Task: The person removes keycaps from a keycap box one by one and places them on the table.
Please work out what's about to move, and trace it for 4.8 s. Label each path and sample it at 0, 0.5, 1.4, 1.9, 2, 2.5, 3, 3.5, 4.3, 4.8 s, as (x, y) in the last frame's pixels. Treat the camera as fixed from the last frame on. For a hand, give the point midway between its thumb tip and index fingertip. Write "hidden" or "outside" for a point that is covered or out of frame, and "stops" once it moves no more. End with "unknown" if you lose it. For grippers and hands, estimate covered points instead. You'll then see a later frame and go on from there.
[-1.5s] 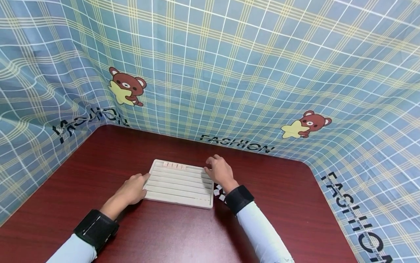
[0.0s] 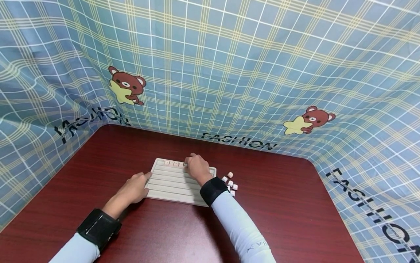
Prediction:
pale pink keycap: (186, 165) (186, 165) (217, 165) (224, 171) (224, 171) (224, 171) hidden hidden (224, 171) (224, 171)
right hand: (185, 167) (185, 167) (217, 166) (224, 172) (224, 172) (224, 173) (222, 169) (203, 163) (182, 165) (181, 166)

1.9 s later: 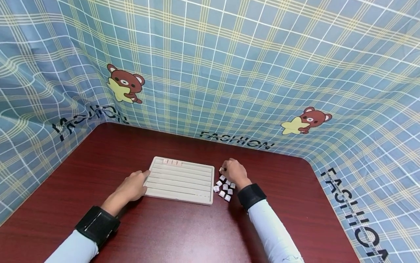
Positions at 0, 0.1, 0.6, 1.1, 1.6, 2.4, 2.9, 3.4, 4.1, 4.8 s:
pale pink keycap: (180, 163) (180, 163) (180, 163) (180, 163) (180, 163) (180, 163) (179, 163) (179, 163) (179, 163) (189, 162)
right hand: (222, 171) (222, 171) (222, 172) (220, 168) (201, 161) (180, 163) (179, 164) (179, 164) (179, 163) (189, 163)

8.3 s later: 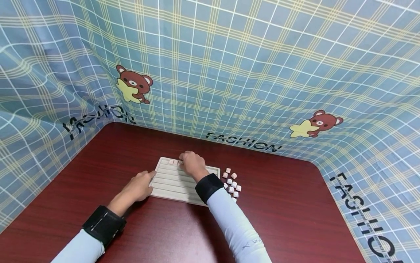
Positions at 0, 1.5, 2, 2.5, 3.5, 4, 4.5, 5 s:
pale pink keycap: (180, 163) (181, 163) (203, 163) (232, 168) (241, 180) stops
right hand: (179, 163) (181, 164) (202, 165) (231, 171) (241, 183) (239, 178) (215, 170) (193, 166)

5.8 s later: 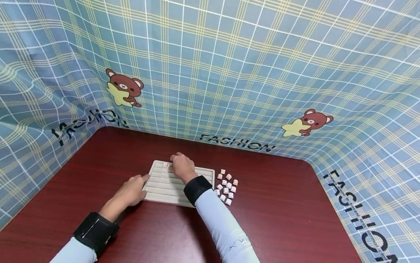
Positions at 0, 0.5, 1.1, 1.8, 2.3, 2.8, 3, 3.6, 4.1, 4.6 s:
pale pink keycap: (170, 166) (170, 166) (171, 165) (190, 173) (211, 187) (216, 201) stops
right hand: (170, 165) (171, 166) (171, 167) (186, 173) (211, 190) (217, 204) (217, 205) (213, 197) (195, 180) (174, 169)

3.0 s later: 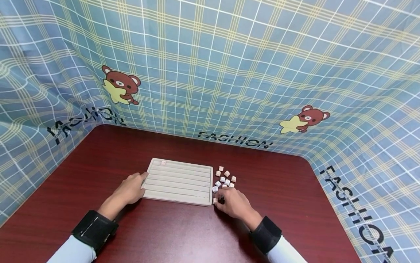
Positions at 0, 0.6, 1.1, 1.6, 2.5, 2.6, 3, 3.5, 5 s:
pale pink keycap: (163, 162) (163, 162) (163, 162) (163, 162) (163, 163) (162, 163) (163, 163) (171, 167) (222, 202)
right hand: (216, 202) (212, 195) (193, 177) (173, 167) (163, 162) (162, 162) (163, 162) (170, 166) (222, 205)

